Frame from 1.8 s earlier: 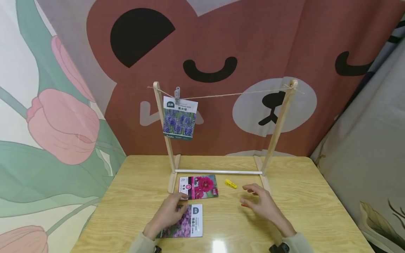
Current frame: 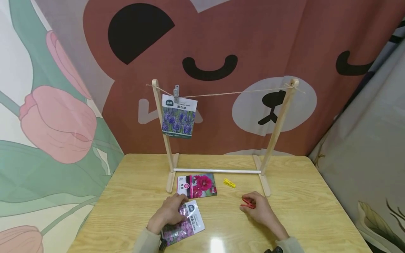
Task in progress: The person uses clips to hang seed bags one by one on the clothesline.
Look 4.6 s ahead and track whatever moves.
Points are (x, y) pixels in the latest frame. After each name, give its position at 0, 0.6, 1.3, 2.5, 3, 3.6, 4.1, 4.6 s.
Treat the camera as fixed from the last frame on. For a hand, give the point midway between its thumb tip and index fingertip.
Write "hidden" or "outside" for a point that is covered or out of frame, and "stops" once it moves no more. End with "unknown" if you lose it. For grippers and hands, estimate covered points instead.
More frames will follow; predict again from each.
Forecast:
seed packet with small pink-purple flowers: (182, 223) (183, 225) (183, 223) (190, 210) (193, 209) (196, 207) (197, 204) (198, 201)
red clip: (247, 204) (248, 202) (247, 201) (244, 196) (243, 198) (243, 197) (241, 195) (240, 193)
left hand: (189, 211) (188, 207) (189, 203) (189, 192) (189, 192) (190, 192) (189, 188) (188, 188)
right hand: (243, 203) (243, 204) (243, 201) (241, 197) (241, 197) (241, 196) (240, 193) (239, 192)

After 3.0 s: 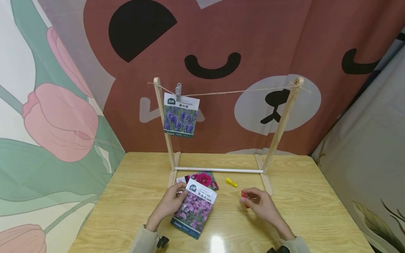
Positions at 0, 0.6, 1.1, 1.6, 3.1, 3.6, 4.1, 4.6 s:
seed packet with small pink-purple flowers: (194, 209) (198, 207) (199, 203) (199, 201) (202, 187) (203, 182) (205, 177) (207, 172)
red clip: (246, 198) (245, 198) (244, 195) (243, 193) (243, 180) (244, 175) (251, 166) (248, 160)
left hand: (191, 191) (191, 191) (190, 187) (189, 188) (191, 175) (192, 170) (193, 166) (195, 161)
right hand: (243, 196) (243, 195) (242, 193) (241, 192) (243, 179) (244, 173) (251, 164) (250, 158)

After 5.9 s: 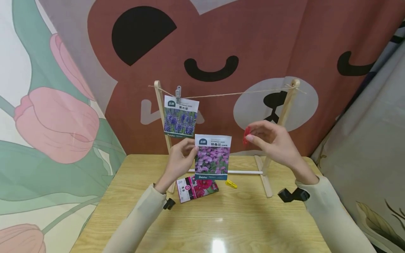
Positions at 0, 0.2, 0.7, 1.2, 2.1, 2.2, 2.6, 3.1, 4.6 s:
seed packet with small pink-purple flowers: (212, 157) (213, 155) (214, 151) (214, 148) (215, 145) (215, 144) (214, 143) (217, 142) (219, 132)
red clip: (247, 136) (247, 133) (246, 127) (246, 122) (245, 112) (245, 111) (243, 108) (238, 104) (227, 91)
left hand: (200, 147) (201, 144) (203, 140) (202, 138) (203, 134) (203, 134) (203, 132) (205, 131) (207, 122)
right hand: (250, 135) (249, 131) (248, 125) (249, 119) (248, 108) (248, 108) (245, 104) (240, 99) (229, 83)

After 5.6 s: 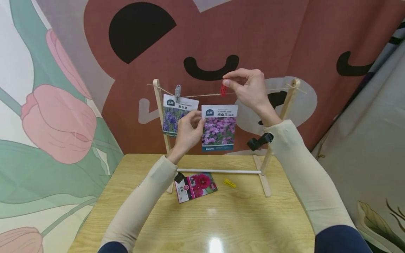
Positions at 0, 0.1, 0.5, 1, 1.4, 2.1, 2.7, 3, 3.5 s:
red clip: (224, 89) (224, 88) (222, 90) (222, 92) (220, 95) stops
right hand: (225, 79) (225, 79) (222, 81) (221, 84) (220, 86) stops

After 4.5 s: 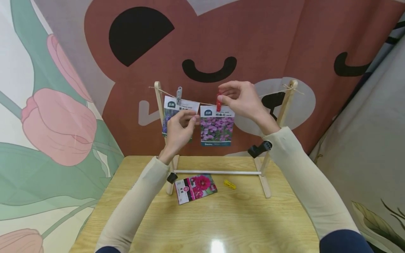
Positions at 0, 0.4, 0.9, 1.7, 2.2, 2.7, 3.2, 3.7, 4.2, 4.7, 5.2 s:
left hand: (198, 115) (198, 117) (200, 122) (196, 130) (192, 136) (193, 141) (193, 145) (193, 150) (193, 155) (193, 158) (193, 162)
right hand: (220, 93) (221, 95) (222, 102) (226, 117) (230, 126) (232, 135) (231, 143) (231, 149) (231, 155) (230, 161) (232, 166)

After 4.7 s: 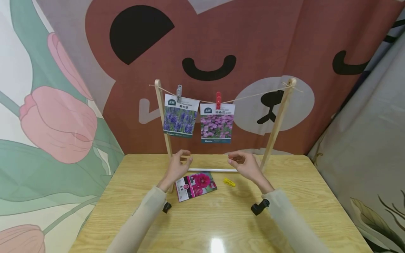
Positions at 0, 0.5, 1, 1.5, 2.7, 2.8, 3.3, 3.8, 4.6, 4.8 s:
left hand: (193, 157) (193, 160) (194, 162) (195, 166) (197, 174) (197, 174) (198, 177) (198, 180) stops
right hand: (230, 159) (231, 164) (229, 169) (229, 172) (229, 176) (228, 177) (227, 179) stops

